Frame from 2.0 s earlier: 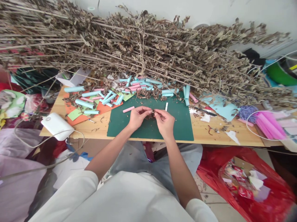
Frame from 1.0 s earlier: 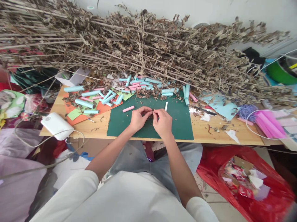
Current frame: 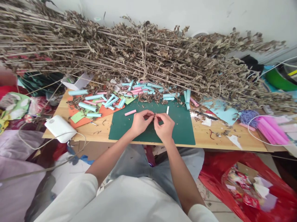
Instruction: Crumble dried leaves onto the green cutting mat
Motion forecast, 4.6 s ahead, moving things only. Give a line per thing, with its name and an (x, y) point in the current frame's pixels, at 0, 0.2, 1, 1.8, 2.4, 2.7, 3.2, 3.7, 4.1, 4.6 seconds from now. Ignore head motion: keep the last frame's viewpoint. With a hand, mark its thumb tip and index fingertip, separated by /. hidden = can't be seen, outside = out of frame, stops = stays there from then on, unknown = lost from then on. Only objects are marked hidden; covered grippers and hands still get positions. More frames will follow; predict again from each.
clump of dried brown leaves: (155, 115) (154, 116) (154, 118) (151, 116) (143, 116) (137, 116) (140, 112) (146, 115) (140, 110) (141, 113)
left hand: (154, 116)/(154, 115) (152, 115)/(154, 114) (149, 118)/(154, 116) (145, 113)/(148, 111) (142, 107)/(146, 106) (134, 107)/(139, 105) (137, 104)/(144, 102) (148, 106)/(151, 105) (140, 102)/(143, 101) (140, 106)/(143, 105)
right hand: (156, 117)/(154, 117) (158, 115)/(156, 115) (155, 121)/(153, 112) (156, 115)/(153, 114) (162, 110)/(157, 109) (159, 109)/(156, 107) (151, 122)/(149, 121) (150, 114)/(147, 111) (148, 125)/(148, 116) (152, 122)/(148, 123)

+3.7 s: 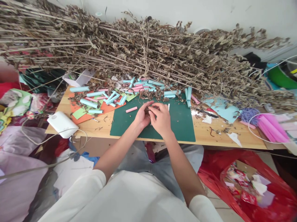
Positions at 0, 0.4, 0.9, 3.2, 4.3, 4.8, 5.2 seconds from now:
clump of dried brown leaves: (147, 112) (141, 106) (142, 109) hidden hidden hidden hidden
left hand: (149, 102)/(152, 102) (141, 98)/(144, 97) (141, 103)/(144, 102) (147, 95)/(154, 89) unknown
right hand: (151, 111)/(147, 107) (148, 122)/(149, 112) (152, 118)/(149, 119) (149, 101)/(155, 83) unknown

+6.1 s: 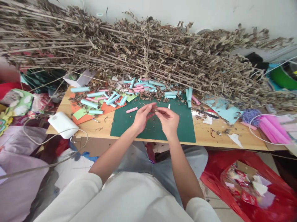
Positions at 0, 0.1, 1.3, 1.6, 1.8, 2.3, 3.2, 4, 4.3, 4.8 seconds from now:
left hand: (152, 105)/(157, 104) (156, 111)/(156, 108) (153, 114)/(152, 111) (151, 113)/(149, 112) (152, 113)/(151, 112) (152, 113)/(150, 112) (153, 111)/(153, 113) (151, 112)/(150, 111) (153, 115)/(152, 113) (151, 113)/(150, 112)
right hand: (156, 113)/(156, 108) (157, 113)/(157, 110) (153, 115)/(152, 112) (156, 114)/(155, 112) (153, 115)/(152, 113) (153, 115)/(152, 113) (153, 115)/(155, 111) (153, 113)/(155, 111) (152, 114)/(153, 112) (151, 115)/(152, 113)

